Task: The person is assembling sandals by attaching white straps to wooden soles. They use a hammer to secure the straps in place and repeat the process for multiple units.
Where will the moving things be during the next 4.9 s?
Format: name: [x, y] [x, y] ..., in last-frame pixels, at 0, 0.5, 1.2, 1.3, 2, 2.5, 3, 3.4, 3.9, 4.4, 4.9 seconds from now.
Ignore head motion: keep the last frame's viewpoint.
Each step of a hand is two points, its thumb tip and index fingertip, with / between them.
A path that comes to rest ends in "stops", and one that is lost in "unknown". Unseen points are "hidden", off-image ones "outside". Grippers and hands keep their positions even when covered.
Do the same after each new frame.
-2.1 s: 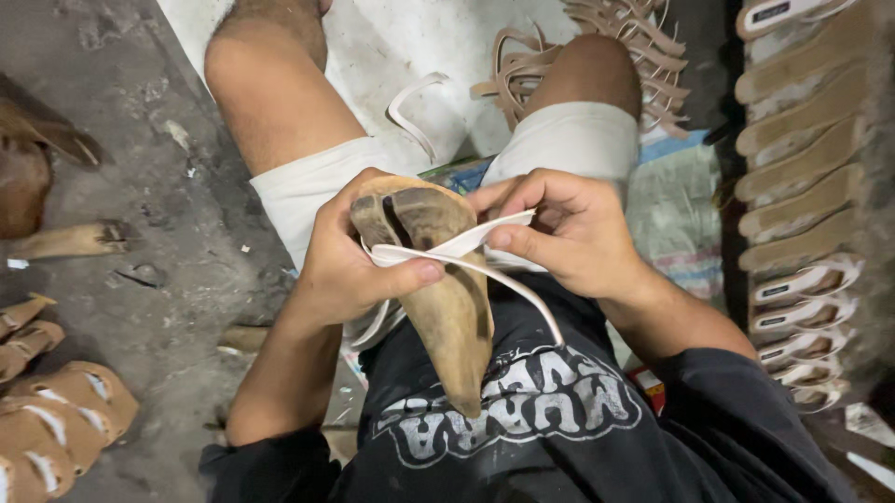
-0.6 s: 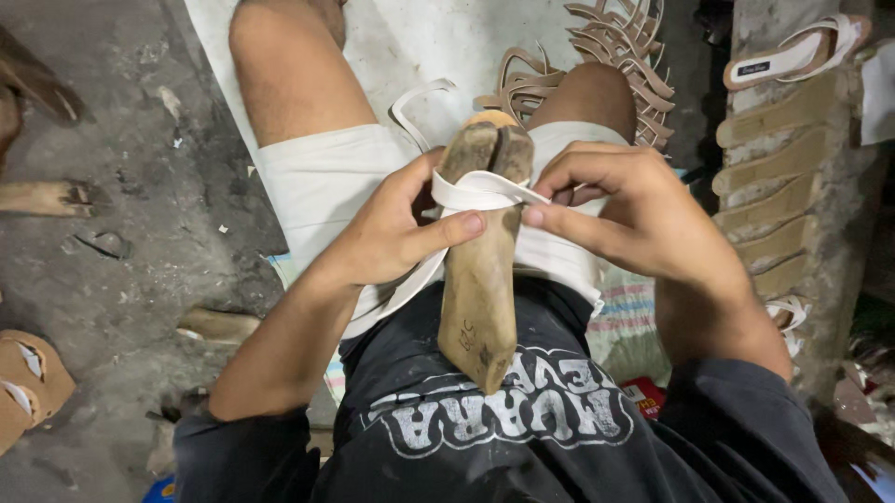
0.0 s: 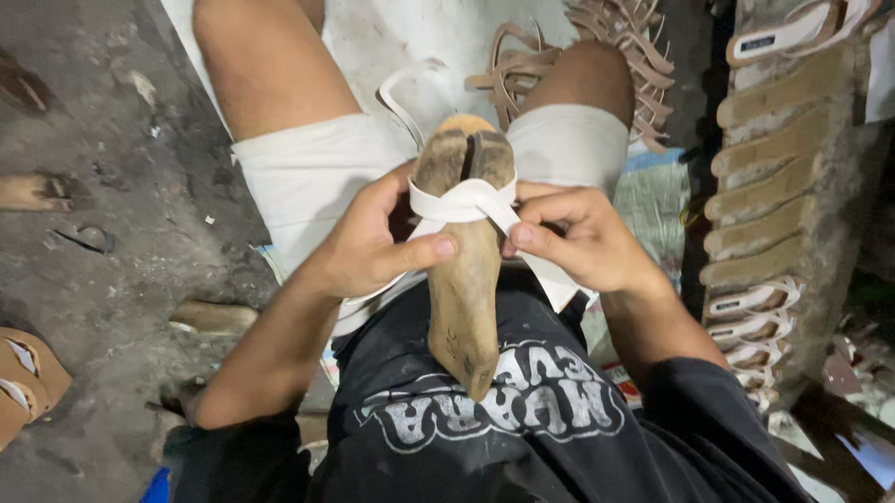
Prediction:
wooden shoe last: [463, 263] [437, 252] [372, 303] [373, 304] hidden hidden [511, 275] [519, 277] [523, 293] [598, 364] [407, 150]
sandal with crossed white straps: [464, 217] [429, 209] [364, 247] [366, 247] [358, 402] [366, 396] [501, 223] [509, 235] [519, 250] [603, 307] [350, 112]
left hand: [453, 253]/[462, 166] [412, 251]/[415, 170] [344, 282]/[369, 232] [345, 285]/[368, 236] [368, 414]/[391, 382] [391, 370]/[416, 348] [482, 265]/[464, 257] [464, 249]/[467, 258] [481, 263]/[485, 267] [539, 352]/[581, 327] [331, 168]/[407, 110]
right hand: [515, 235]/[514, 252] [497, 250]/[494, 263] [448, 251]/[447, 264] [447, 249]/[447, 263] [475, 355]/[470, 325] [457, 359]/[416, 329] [557, 129]/[538, 157] [591, 124]/[570, 157] [626, 148]/[591, 180] [805, 197]/[706, 183] [815, 286]/[791, 290]

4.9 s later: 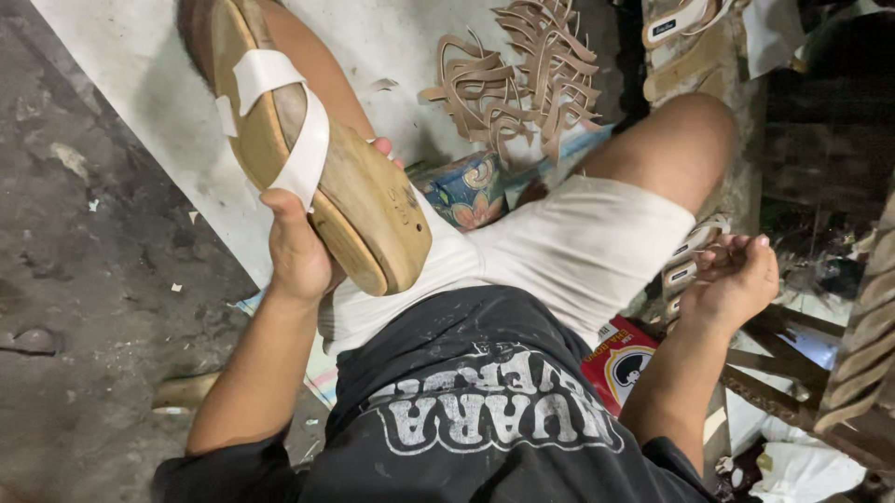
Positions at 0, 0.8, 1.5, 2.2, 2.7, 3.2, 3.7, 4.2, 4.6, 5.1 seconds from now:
wooden shoe last: [350, 175] [312, 197] [334, 223] hidden hidden hidden hidden hidden hidden hidden
sandal with crossed white straps: [287, 147] [253, 171] [368, 188] [356, 112] [352, 122] [341, 127] [349, 130] [351, 133] [357, 132] [348, 106]
hammer: hidden hidden hidden [613, 74] [445, 158] [513, 171] [553, 280] [429, 153] [444, 145] [596, 94]
left hand: [272, 202]/[345, 137] [224, 216]/[309, 161] [345, 221]/[321, 165] [291, 114]/[272, 92] [300, 114]/[280, 109] [289, 124]/[266, 118] [301, 132]/[279, 123] [303, 137]/[284, 127] [304, 134]/[285, 124] [277, 117]/[259, 111]
right hand: [764, 243]/[744, 251] [585, 210]/[580, 216] [508, 256]/[506, 257] [592, 122]/[584, 117] [454, 179]/[451, 223] [499, 184]/[487, 223] [493, 248]/[478, 259] [455, 188]/[467, 206] [459, 172]/[466, 207] [583, 148]/[526, 161]

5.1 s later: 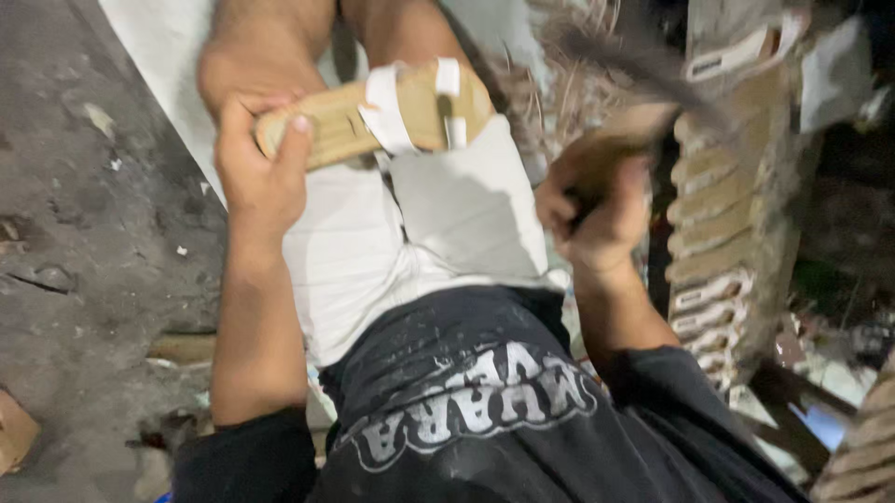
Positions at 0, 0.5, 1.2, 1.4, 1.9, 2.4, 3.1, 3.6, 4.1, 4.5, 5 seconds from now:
wooden shoe last: hidden hidden hidden hidden hidden hidden [342, 172] [393, 256] [456, 255] [469, 258] [467, 266]
sandal with crossed white straps: [375, 115] [376, 118] [382, 111] [377, 102] [396, 118] [457, 71] [225, 70] [242, 56] outside [757, 7] [725, 4]
hammer: [629, 126] [635, 226] [505, 176] [636, 153] [571, 138] hidden hidden hidden hidden [563, 207] [563, 207]
left hand: [302, 119]/[286, 112] [296, 116]/[281, 106] [290, 103]/[276, 91] [294, 107]/[276, 87] [438, 172]/[421, 53] [440, 134]/[399, 22] [128, 49]/outside outside [444, 300]/[440, 199] [463, 297]/[462, 234] [456, 305]/[454, 239]
right hand: [611, 179]/[549, 186] [641, 221]/[562, 217] [533, 183]/[490, 225] [629, 181]/[555, 200] [574, 154]/[551, 173] [530, 207]/[536, 179] [416, 262]/[427, 170] [457, 274]/[426, 220] [549, 82]/[546, 66] [685, 29]/[690, 23] [674, 0]/outside

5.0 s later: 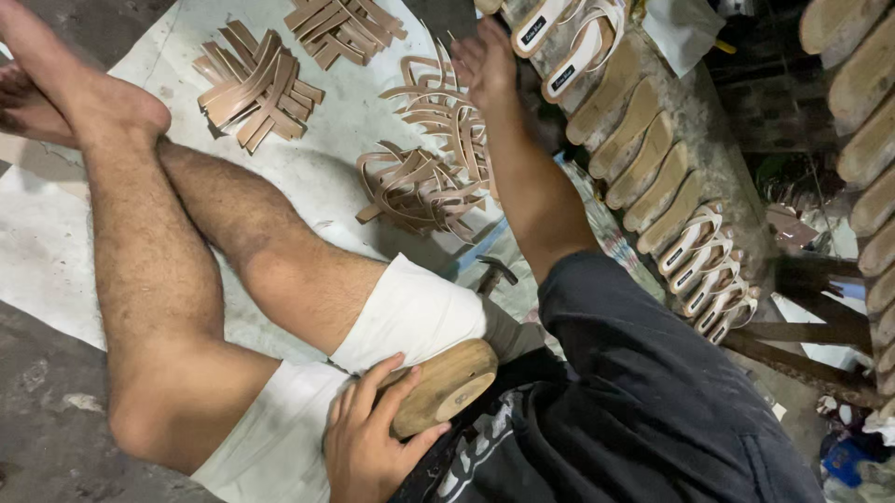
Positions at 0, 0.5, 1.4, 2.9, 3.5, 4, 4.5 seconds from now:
wooden shoe last: [436, 387] [402, 406] [313, 359] [371, 423] [325, 343] [327, 352] [368, 394]
tan sandal sole: hidden [401, 108] outside outside [182, 265] [152, 277] outside
V-shaped white strap: hidden hidden hidden hidden hidden [402, 165] [389, 179]
left hand: [445, 427]/[414, 372] [346, 405]/[302, 342] [222, 386]/[250, 318] [320, 405]/[288, 371] [304, 330]/[280, 306] [301, 331]/[278, 307] [337, 357]/[317, 310]
right hand: [487, 24]/[486, 17] [431, 153]/[436, 134] [386, 385]/[355, 331] [330, 350]/[318, 334] [386, 167]/[397, 170] [386, 172]/[390, 157] [424, 199]/[404, 194]

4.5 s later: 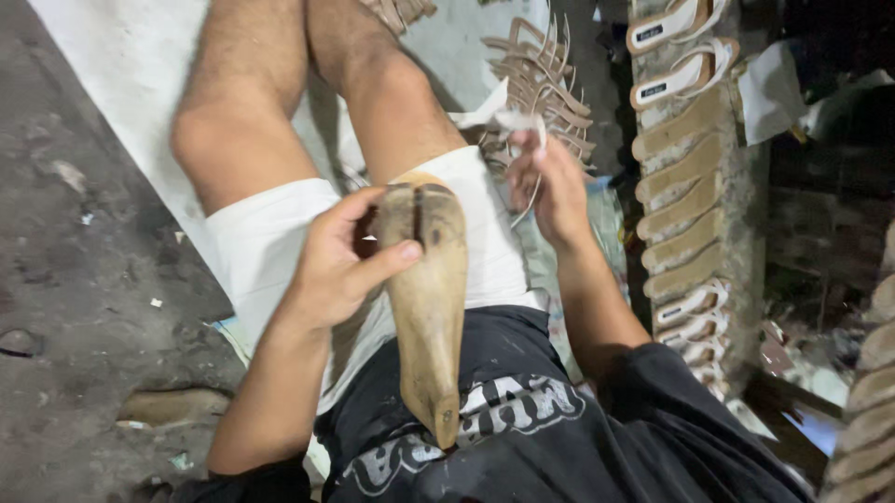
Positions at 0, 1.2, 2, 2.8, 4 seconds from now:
wooden shoe last: [427, 305] [429, 342] [432, 327] [429, 327] [375, 211]
tan sandal sole: [417, 186] [401, 216] [413, 208] [409, 206] [370, 150]
V-shaped white strap: [515, 126] [424, 115] [450, 323] [414, 265] [371, 186]
left hand: [418, 252]/[414, 201] [408, 282]/[403, 228] [418, 276]/[411, 218] [419, 279]/[408, 218] [369, 188]/[362, 167]
right hand: [538, 160]/[517, 149] [492, 156]/[482, 137] [490, 277]/[490, 271] [454, 274]/[460, 268] [420, 79]/[420, 64]

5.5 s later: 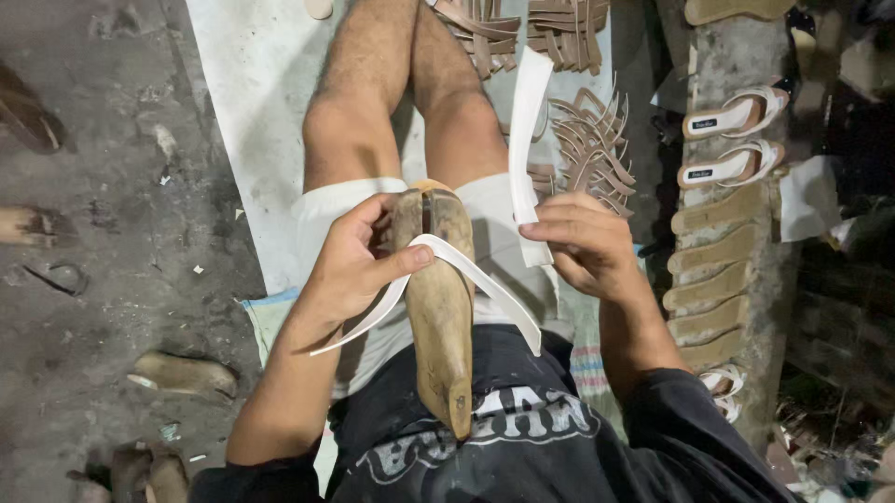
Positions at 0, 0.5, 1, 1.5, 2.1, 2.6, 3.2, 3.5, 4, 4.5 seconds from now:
wooden shoe last: [439, 305] [431, 305] [434, 296] [444, 299] [454, 308] [462, 305] [458, 311] [457, 311] [487, 328] [485, 333]
tan sandal sole: [429, 189] [410, 195] [413, 190] [436, 191] [453, 192] [459, 196] [461, 198] [460, 198] [474, 232] [474, 235]
V-shaped white strap: [428, 245] [412, 251] [414, 244] [435, 248] [448, 252] [461, 246] [457, 255] [458, 254] [499, 261] [497, 264]
curved white strap: [523, 154] [530, 247] [517, 304] [482, 354] [440, 284] [455, 267] [450, 277] [452, 276] [482, 278] [481, 279]
left hand: [428, 253]/[424, 209] [414, 260]/[405, 218] [418, 254]/[408, 212] [439, 260]/[430, 209] [448, 266]/[445, 205] [438, 265]/[447, 210] [417, 250]/[438, 212] [416, 255]/[438, 215] [422, 250]/[434, 244] [425, 247]/[438, 243]
right hand: [560, 238]/[530, 222] [562, 281]/[557, 265] [564, 296]/[548, 290] [521, 320]/[512, 309] [481, 270]/[463, 250] [494, 255]/[507, 226] [498, 264]/[515, 255] [497, 263]/[511, 254] [524, 256]/[537, 251] [525, 263]/[540, 255]

